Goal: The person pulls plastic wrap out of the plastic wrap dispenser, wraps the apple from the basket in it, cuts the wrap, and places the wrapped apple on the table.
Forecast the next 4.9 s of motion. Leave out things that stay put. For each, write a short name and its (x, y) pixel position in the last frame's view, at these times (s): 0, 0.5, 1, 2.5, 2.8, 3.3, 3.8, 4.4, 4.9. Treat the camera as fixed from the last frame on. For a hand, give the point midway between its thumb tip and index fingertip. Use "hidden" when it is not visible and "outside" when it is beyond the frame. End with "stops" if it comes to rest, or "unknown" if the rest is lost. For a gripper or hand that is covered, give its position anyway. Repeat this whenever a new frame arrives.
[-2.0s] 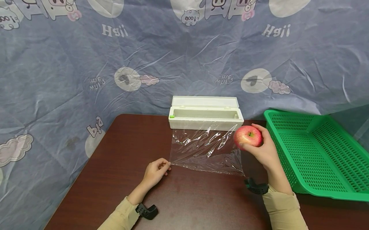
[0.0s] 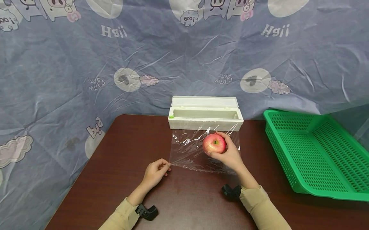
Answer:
red apple: (214, 145) (211, 148) (209, 150) (206, 152) stops
right hand: (217, 143) (213, 146) (211, 148) (209, 150) (210, 150) (210, 150) (211, 150) (218, 153) (223, 156)

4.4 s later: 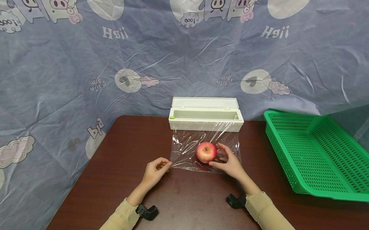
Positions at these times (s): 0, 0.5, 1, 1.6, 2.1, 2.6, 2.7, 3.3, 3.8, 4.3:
left hand: (174, 164) (180, 162) (189, 161) (195, 163) (195, 166) stops
right hand: (218, 153) (223, 156) (224, 159) (223, 163) (224, 167) stops

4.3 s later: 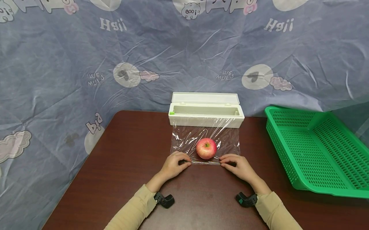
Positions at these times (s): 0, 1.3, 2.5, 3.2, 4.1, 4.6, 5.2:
clear plastic wrap sheet: (206, 142) (206, 141) (206, 138) (206, 137) (205, 134) stops
left hand: (195, 163) (195, 161) (199, 150) (201, 145) (201, 142) (200, 140) (201, 137)
right hand: (225, 165) (225, 162) (222, 152) (221, 148) (221, 144) (220, 142) (220, 138)

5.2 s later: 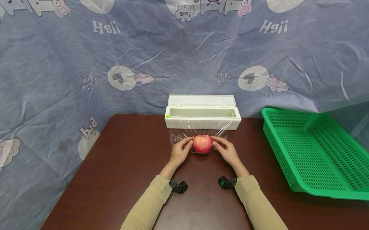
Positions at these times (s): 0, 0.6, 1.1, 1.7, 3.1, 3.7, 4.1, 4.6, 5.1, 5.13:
red apple: (202, 144) (202, 141) (202, 140) stops

